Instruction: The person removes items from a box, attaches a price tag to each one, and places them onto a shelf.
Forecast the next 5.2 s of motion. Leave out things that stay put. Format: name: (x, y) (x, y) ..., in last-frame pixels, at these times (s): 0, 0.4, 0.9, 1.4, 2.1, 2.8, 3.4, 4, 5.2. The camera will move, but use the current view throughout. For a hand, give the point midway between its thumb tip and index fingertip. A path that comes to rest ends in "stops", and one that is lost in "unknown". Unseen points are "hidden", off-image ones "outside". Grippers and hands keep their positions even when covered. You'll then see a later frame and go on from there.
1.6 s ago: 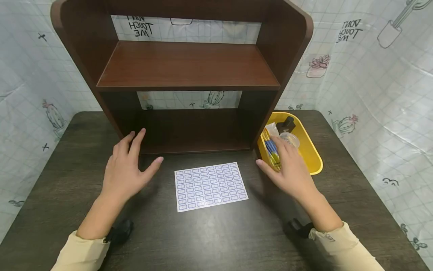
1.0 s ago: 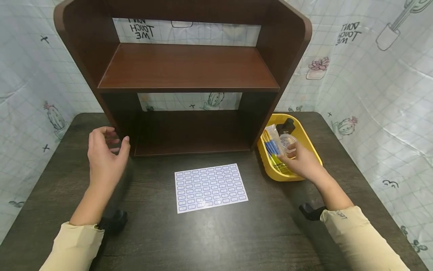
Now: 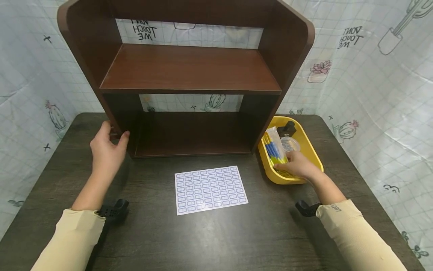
pack of artist paintbrushes: (276, 151) (277, 149) (284, 145) (295, 137) (290, 154) (253, 178) (238, 191) (227, 200) (226, 202)
sheet of blue-bordered price labels: (211, 190) (211, 190) (211, 190) (211, 190) (211, 190) (211, 190) (210, 189) (203, 179) (199, 147)
left hand: (132, 129) (132, 129) (134, 134) (138, 141) (186, 177) (188, 180) (188, 180) (184, 167) (183, 148)
right hand: (283, 166) (285, 164) (291, 157) (298, 149) (290, 171) (257, 190) (243, 203) (231, 212) (239, 213)

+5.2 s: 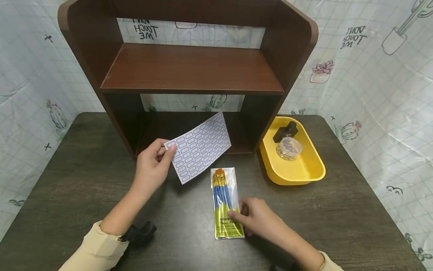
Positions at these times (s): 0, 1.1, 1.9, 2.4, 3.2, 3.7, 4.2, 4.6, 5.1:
sheet of blue-bordered price labels: (200, 148) (227, 160) (219, 157) (227, 158) (218, 162) (216, 161) (211, 176) (191, 169) (168, 179)
single small price label: hidden hidden hidden hidden (214, 165) (213, 166) (223, 167) (230, 168) (237, 177)
left hand: (184, 148) (218, 167) (221, 173) (224, 172) (219, 166) (216, 165) (210, 160) (177, 157) (140, 167)
right hand: (240, 215) (227, 165) (224, 172) (227, 170) (226, 169) (225, 172) (227, 173) (242, 175) (250, 180)

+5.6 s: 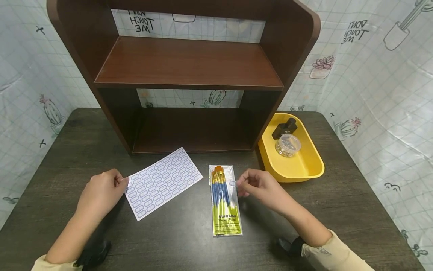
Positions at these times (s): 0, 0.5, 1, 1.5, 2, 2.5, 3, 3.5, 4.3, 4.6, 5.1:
pack of artist paintbrushes: (225, 199) (225, 199) (225, 199) (225, 199) (225, 199) (225, 199) (225, 199) (225, 199) (225, 199) (222, 195) (218, 185)
single small price label: (233, 183) (230, 189) (224, 190) (223, 191) (222, 190) (222, 190) (221, 190) (221, 190) (222, 189) (220, 186) (216, 175)
left hand: (132, 183) (137, 179) (198, 180) (216, 188) (219, 192) (218, 191) (217, 192) (218, 192) (220, 190) (218, 185) (213, 176)
right hand: (246, 185) (242, 191) (236, 193) (235, 193) (235, 192) (233, 192) (234, 192) (236, 190) (233, 191) (235, 195) (237, 206)

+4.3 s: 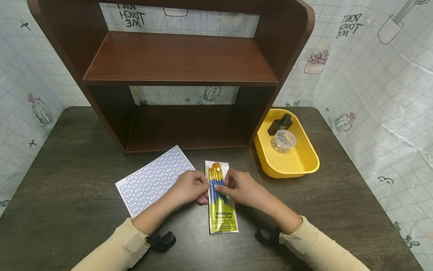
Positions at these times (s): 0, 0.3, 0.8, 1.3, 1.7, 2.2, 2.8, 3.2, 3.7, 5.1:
pack of artist paintbrushes: (221, 196) (218, 193) (214, 183) (212, 172) (213, 163) (214, 155) (216, 113) (217, 75) (213, 48) (200, 55)
single small price label: (218, 187) (216, 184) (212, 173) (209, 163) (211, 156) (212, 147) (213, 104) (214, 65) (209, 37) (197, 46)
left hand: (216, 187) (214, 183) (208, 174) (206, 167) (201, 160) (135, 130) (118, 117) (119, 120) stops
right hand: (229, 188) (231, 192) (234, 203) (233, 196) (236, 191) (237, 187) (237, 152) (235, 114) (228, 78) (217, 72)

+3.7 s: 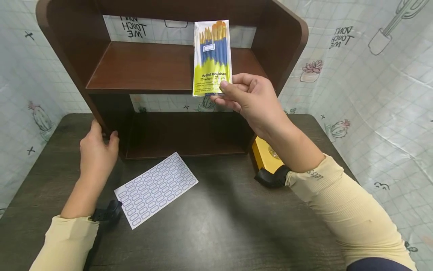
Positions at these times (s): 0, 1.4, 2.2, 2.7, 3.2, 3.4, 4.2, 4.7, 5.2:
pack of artist paintbrushes: (212, 58) (200, 64) stops
single small price label: (209, 47) (197, 56) stops
right hand: (227, 86) (216, 80) (224, 87) (253, 103) (275, 129) (282, 133) (289, 141) (285, 144) (284, 145)

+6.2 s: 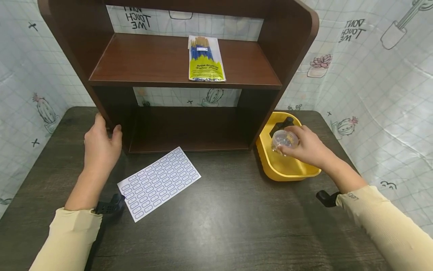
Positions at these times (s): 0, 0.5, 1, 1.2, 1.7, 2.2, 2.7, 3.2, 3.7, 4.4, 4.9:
sheet of blue-bordered price labels: (159, 183) (159, 183) (159, 183) (159, 183) (159, 183) (159, 183) (159, 183) (162, 184) (175, 176) (207, 157) (219, 147)
small round clear plastic jar: (284, 142) (275, 147) (240, 182) (231, 185) (224, 188) stops
left hand: (123, 121) (123, 121) (123, 121) (123, 122) (122, 122) (127, 146) (141, 179) (144, 180) (160, 167) (189, 154) (195, 151)
right hand: (288, 139) (278, 147) (244, 181) (235, 185) (229, 187) (230, 188) (230, 188) (230, 188) (228, 188) (246, 155) (257, 152)

